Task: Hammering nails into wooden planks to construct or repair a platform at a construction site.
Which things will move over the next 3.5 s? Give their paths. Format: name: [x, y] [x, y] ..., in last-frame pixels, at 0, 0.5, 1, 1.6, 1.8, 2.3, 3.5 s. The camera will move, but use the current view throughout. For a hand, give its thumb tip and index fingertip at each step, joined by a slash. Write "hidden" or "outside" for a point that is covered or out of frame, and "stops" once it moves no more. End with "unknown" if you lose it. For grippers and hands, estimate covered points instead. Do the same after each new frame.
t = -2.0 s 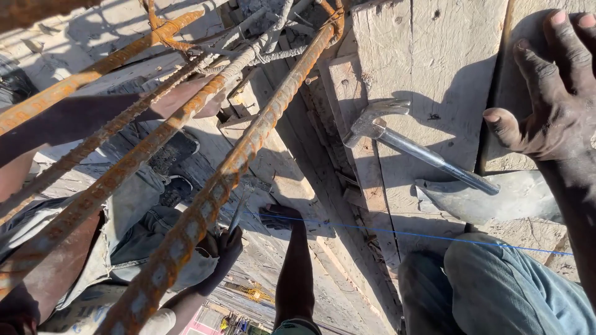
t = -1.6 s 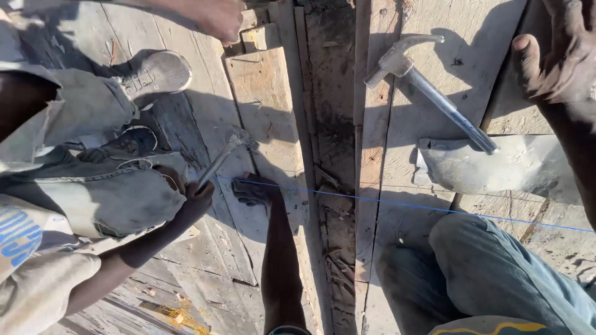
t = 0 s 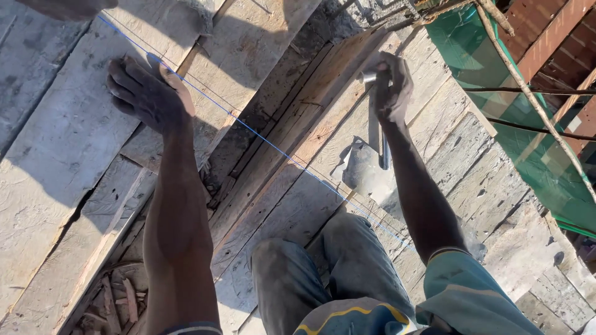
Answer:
short wooden plank with nails: [219, 70] hidden hidden [219, 53] stops
left hand: [162, 68]/[125, 60] [160, 63]/[122, 55] [158, 59]/[124, 51] [141, 61]/[113, 52] [135, 59]/[107, 54] [130, 51]/[99, 49] [150, 54]/[122, 45]

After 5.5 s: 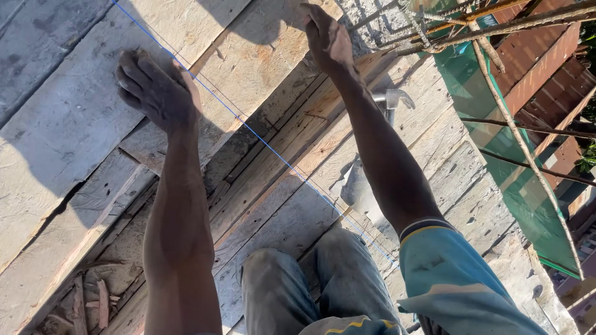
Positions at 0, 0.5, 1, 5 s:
short wooden plank with nails: [228, 67] [232, 69] [233, 71] [248, 67]
left hand: [177, 63]/[142, 51] [171, 63]/[138, 53] [173, 61]/[141, 51] [189, 56]/[158, 45]
right hand: [317, 32]/[307, 7] [309, 74]/[308, 82] [284, 61]/[291, 57] [307, 15]/[305, 2]

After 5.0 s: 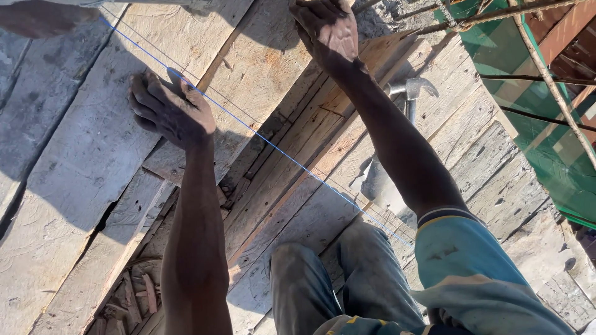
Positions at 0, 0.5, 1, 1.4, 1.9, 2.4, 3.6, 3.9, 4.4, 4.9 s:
short wooden plank with nails: [240, 79] [238, 85] [236, 90] [236, 90] [236, 90] [236, 90] [238, 73] [235, 73] [236, 74] [231, 71]
left hand: [179, 80]/[148, 73] [178, 76]/[149, 73] [166, 83]/[139, 74] [166, 82]/[140, 72] [166, 76]/[140, 70] [167, 76]/[138, 69] [167, 68]/[140, 63] [165, 66]/[137, 62] stops

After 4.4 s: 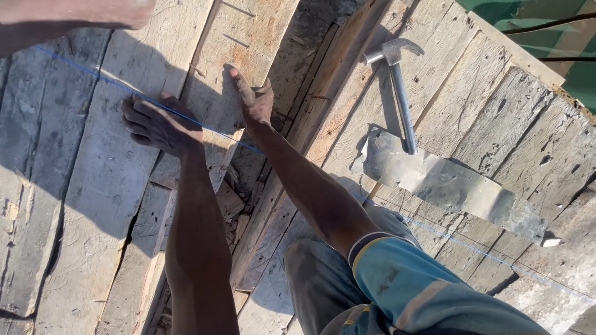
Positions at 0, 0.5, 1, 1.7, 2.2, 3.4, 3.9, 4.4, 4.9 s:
right hand: [232, 72]/[249, 83] [236, 74]/[250, 79] [237, 72]/[248, 81] [244, 83]/[253, 70] [249, 73]/[249, 71] [234, 74]/[247, 76] [236, 74]/[245, 80] [234, 74]/[248, 81] [239, 74]/[252, 80]

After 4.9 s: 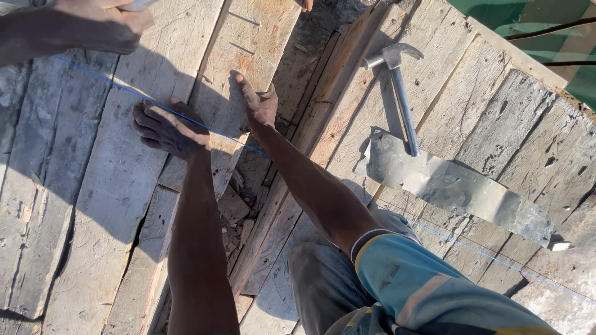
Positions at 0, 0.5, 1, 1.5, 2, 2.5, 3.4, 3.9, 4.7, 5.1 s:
steel claw hammer: [399, 92] [399, 92] [399, 92] [399, 92] [402, 82] [406, 78] [392, 78] stops
left hand: [168, 93]/[144, 105] [170, 94]/[146, 105] [169, 92]/[145, 105] [174, 99]/[155, 106] [177, 95]/[150, 93] [172, 93]/[150, 93] [171, 94]/[150, 96] [170, 94]/[147, 95] [178, 86]/[151, 84] [172, 77]/[147, 80]
right hand: [241, 78]/[254, 85] [241, 80]/[253, 85] [241, 78]/[254, 84] [246, 80]/[260, 83] [391, 108]/[403, 91] [410, 106]/[415, 96] [251, 105]/[257, 75] [230, 89]/[250, 94] [228, 79]/[248, 77] [229, 76]/[239, 82]

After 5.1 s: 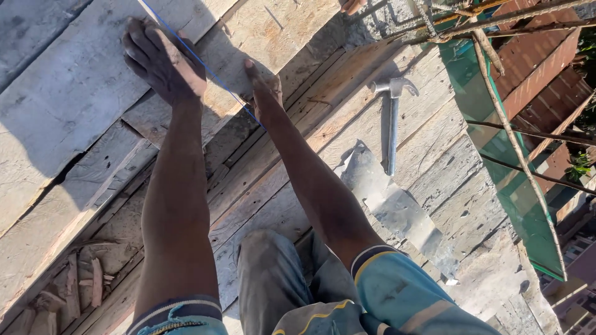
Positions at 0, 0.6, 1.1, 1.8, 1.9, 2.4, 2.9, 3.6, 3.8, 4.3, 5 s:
left hand: [179, 31]/[146, 21] [175, 33]/[141, 24] [174, 35]/[141, 27] [170, 37]/[139, 27] [170, 38]/[138, 27] [167, 39]/[138, 28] [164, 37]/[137, 26] stops
right hand: [246, 60]/[250, 68] [243, 62]/[238, 71] [241, 62]/[239, 72] [239, 62]/[235, 74] [239, 62]/[235, 74] [240, 65]/[240, 78] [242, 64]/[248, 71] [239, 66]/[235, 75] [239, 65]/[234, 77] [239, 66]/[238, 83] [240, 63]/[244, 76]

